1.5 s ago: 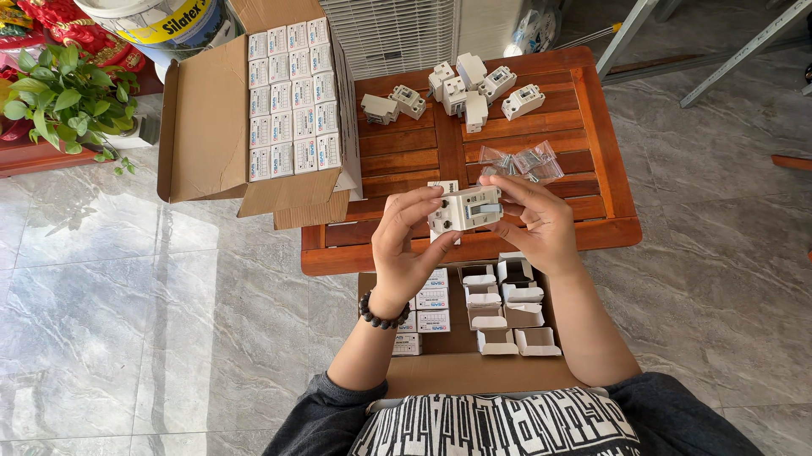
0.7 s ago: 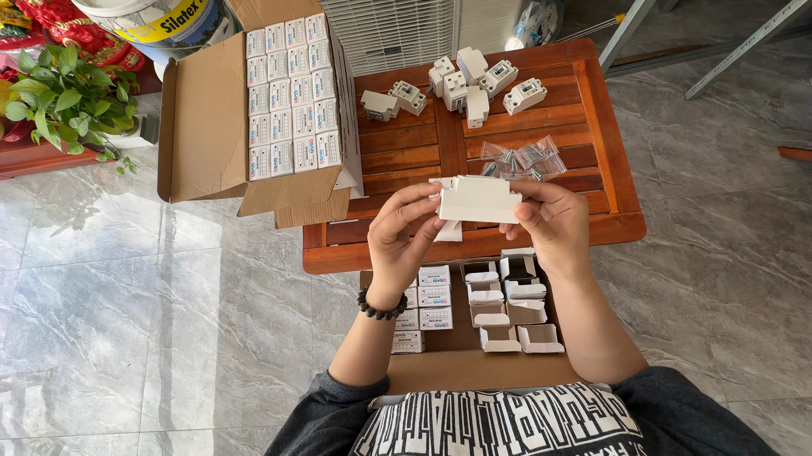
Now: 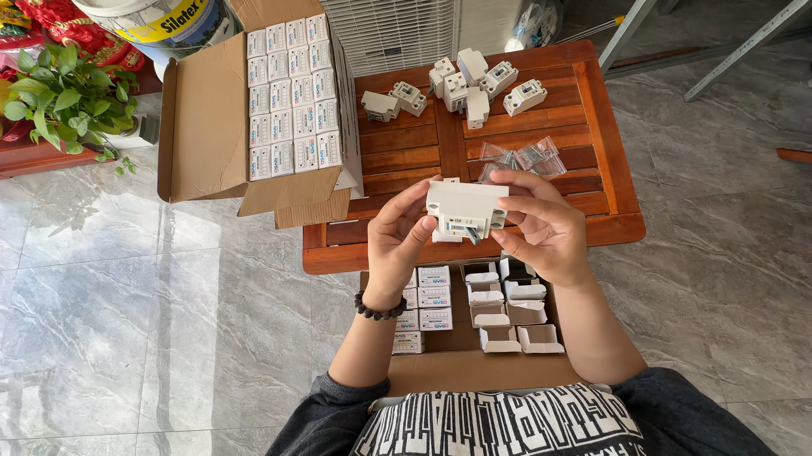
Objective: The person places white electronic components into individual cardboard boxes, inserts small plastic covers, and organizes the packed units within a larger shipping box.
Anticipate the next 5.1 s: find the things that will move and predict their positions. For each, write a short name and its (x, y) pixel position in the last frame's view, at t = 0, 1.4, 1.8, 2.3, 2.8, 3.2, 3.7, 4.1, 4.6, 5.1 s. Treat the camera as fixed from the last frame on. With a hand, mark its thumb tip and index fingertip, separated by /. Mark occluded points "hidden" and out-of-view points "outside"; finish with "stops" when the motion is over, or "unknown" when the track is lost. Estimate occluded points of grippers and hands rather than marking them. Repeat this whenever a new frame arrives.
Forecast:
white circuit breaker: (467, 209) (440, 176) (454, 177) (468, 184) (452, 198) (447, 208) (457, 212) (454, 214) stops
small white printed cardboard box: (445, 213) (449, 215) (452, 215) (452, 221) (458, 224) (458, 227) (460, 225) (459, 222) (456, 220) (454, 218)
small clear bag of screws: hidden hidden hidden hidden hidden hidden hidden hidden (512, 185) (528, 178)
left hand: (433, 217)/(427, 183) (436, 205)/(415, 171) (445, 199)/(432, 169) (458, 193)/(451, 175) (450, 211)/(442, 181) (438, 218)/(439, 194) (447, 224)/(457, 205) (445, 226)/(450, 209) (446, 224)/(451, 209) (446, 218)/(448, 198)
right hand: (492, 236)/(500, 202) (462, 224)/(465, 214) (470, 212)/(468, 221) (454, 218)/(472, 227) (447, 233)/(477, 219) (455, 234)/(481, 219) (456, 235)/(477, 218) (455, 232)/(475, 216) (507, 202)/(527, 190) (524, 179)/(523, 179)

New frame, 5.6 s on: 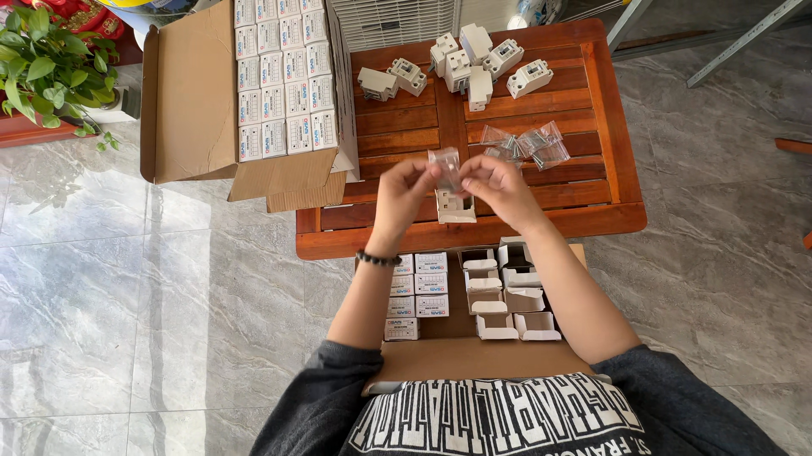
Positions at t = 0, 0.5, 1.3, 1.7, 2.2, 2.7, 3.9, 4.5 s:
small clear bag of screws: (445, 170) (424, 157) stops
small clear bag of screws: hidden (498, 160) (492, 159) (498, 158) (491, 158) (447, 157) (451, 169) (451, 169)
left hand: (441, 167)/(441, 167) (422, 152)/(419, 152) (407, 148)/(400, 141) (408, 151)/(404, 145) (407, 152)/(406, 147) (409, 153)/(407, 148) (412, 155)/(412, 150) (413, 159)/(414, 154)
right hand: (464, 184)/(458, 176) (493, 166)/(508, 165) (475, 168)/(488, 161) (489, 160)/(490, 157) (490, 158)/(490, 148) (454, 149)/(442, 145) (502, 136)/(502, 135) (493, 148)/(489, 151)

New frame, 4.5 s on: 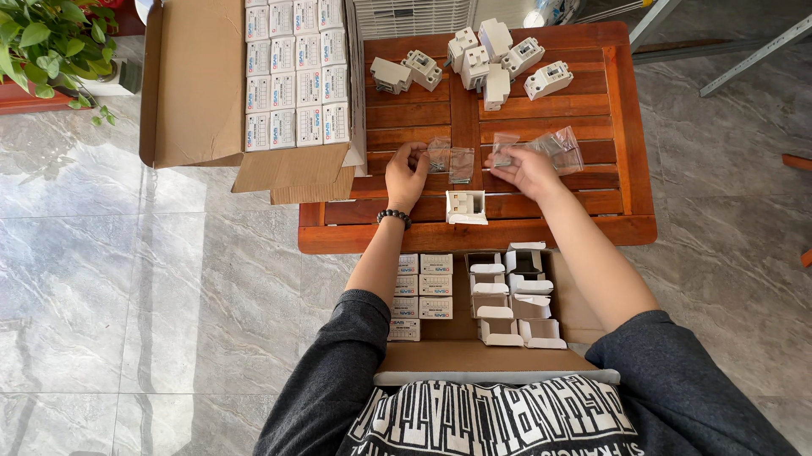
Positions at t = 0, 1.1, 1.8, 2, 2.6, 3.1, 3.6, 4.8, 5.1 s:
small clear bag of screws: hidden (547, 151) (493, 121) (459, 127) (447, 130) stops
small clear bag of screws: hidden hidden hidden hidden (540, 149) (538, 153) (490, 118) (469, 138) (469, 138)
small clear bag of screws: hidden hidden (552, 182) (552, 182) (552, 182) hidden hidden (550, 167) (509, 123)
left hand: (424, 153)/(425, 147) (425, 153)/(427, 150) (427, 157)/(431, 154) (427, 157)/(430, 154) (426, 157)/(429, 155) (415, 146)/(420, 140) (487, 124)/(483, 118) (406, 149)/(408, 142) (410, 159)/(412, 153)
right hand: (506, 146)/(502, 149) (537, 159)/(547, 143) (502, 113)/(502, 115) (463, 115)/(461, 114) (523, 151)/(524, 145) (532, 157)/(535, 156) (502, 109)/(509, 96) (549, 177)/(546, 173) (520, 112)/(516, 110)

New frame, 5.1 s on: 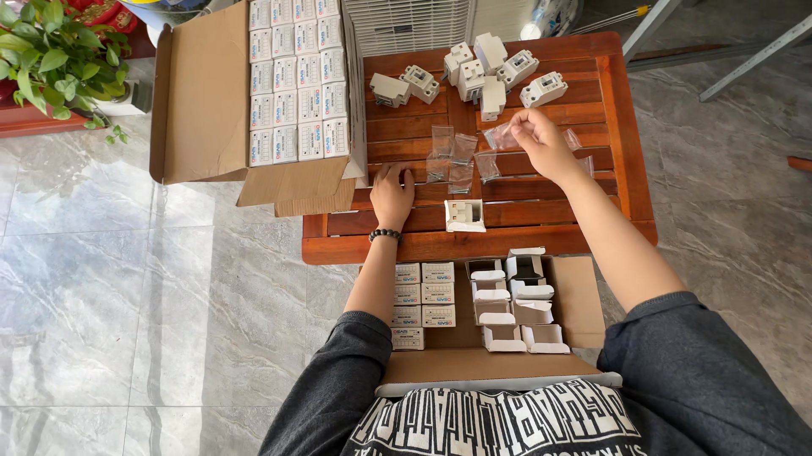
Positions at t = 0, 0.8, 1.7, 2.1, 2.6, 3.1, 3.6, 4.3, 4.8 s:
white circuit breaker: (459, 213) (459, 213) (459, 213) (459, 213) (459, 213) (459, 213) (459, 213) (469, 228) (477, 236)
small white printed cardboard box: (464, 217) (464, 217) (464, 217) (464, 217) (464, 217) (464, 217) (464, 217) (476, 236) (485, 243)
small clear bag of screws: (567, 141) (567, 141) (561, 147) (551, 149) (515, 164) stops
small clear bag of screws: (582, 166) (582, 166) (582, 166) (582, 166) (582, 166) (577, 173) (539, 173) stops
left hand: (407, 173)/(409, 166) (405, 176)/(409, 171) (404, 178)/(408, 174) (406, 178)/(409, 173) (406, 178)/(411, 174) (411, 176)/(414, 172) (457, 231)/(460, 187) (456, 234)/(466, 213) (464, 236)/(471, 220)
right hand: (512, 125)/(508, 122) (483, 134)/(490, 123) (572, 143)/(582, 136) (556, 147)/(556, 141) (522, 154)/(528, 129) (570, 174)/(568, 165) (526, 173)/(531, 149) (542, 167)/(545, 154) (538, 167)/(541, 155)

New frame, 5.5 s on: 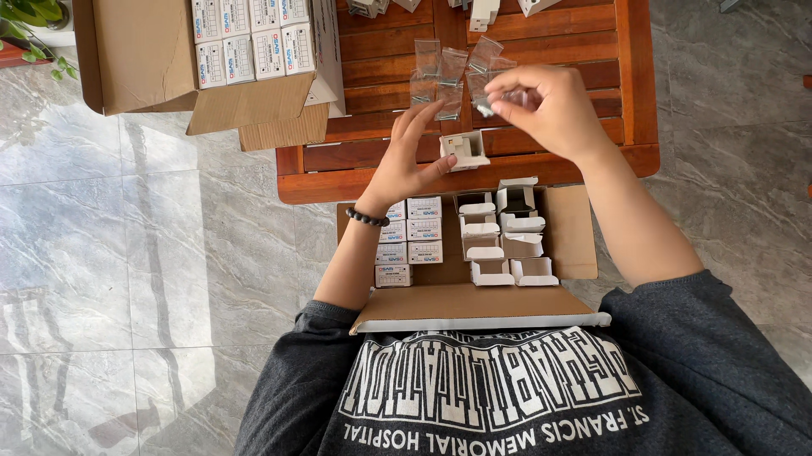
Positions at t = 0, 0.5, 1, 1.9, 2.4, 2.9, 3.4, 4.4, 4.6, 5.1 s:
small white printed cardboard box: (464, 151) (464, 151) (464, 151) (464, 151) (464, 151) (464, 151) (464, 151) (472, 167) (470, 159) (466, 149)
small clear bag of screws: (502, 100) (466, 140) (453, 144) (474, 142) (473, 144) (474, 142) (464, 148) (476, 123) hidden hidden
left hand: (454, 158)/(442, 103) (472, 152)/(472, 142) (457, 141)/(458, 152) (476, 168)/(475, 157) (464, 154)/(469, 151) (454, 151)/(454, 136) (461, 155)/(462, 147) (473, 143)/(474, 131) (474, 130)/(470, 100) (454, 184)/(464, 140)
right hand: (490, 105)/(486, 91) (489, 121)/(491, 105) (471, 155)/(473, 156) (485, 150)/(479, 149) (488, 144)/(474, 140) (483, 150)/(480, 139) (481, 147)/(473, 137) (470, 170)/(481, 135) (472, 170)/(484, 134) (469, 180)/(471, 130)

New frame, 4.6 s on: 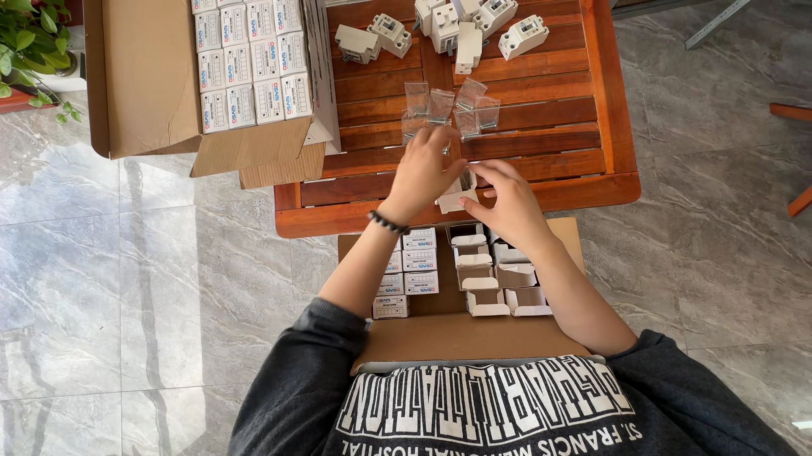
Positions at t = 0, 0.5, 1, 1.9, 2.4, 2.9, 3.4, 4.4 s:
small white printed cardboard box: (457, 193) (454, 186) (449, 188) (453, 186) (456, 193) (476, 180) (488, 175) (490, 187)
left hand: (462, 164)/(457, 137) (445, 215)/(453, 173) (441, 176)/(442, 173) (442, 174)/(443, 169) (449, 209)/(448, 178) (465, 200)/(473, 175) (462, 204)/(444, 184) (461, 214)/(468, 208)
right hand: (461, 201)/(471, 167) (459, 210)/(459, 164) (462, 174)/(455, 169) (458, 171)/(459, 157) (465, 183)/(466, 172) (496, 185)/(482, 158) (497, 218)/(503, 179) (502, 210)/(508, 190)

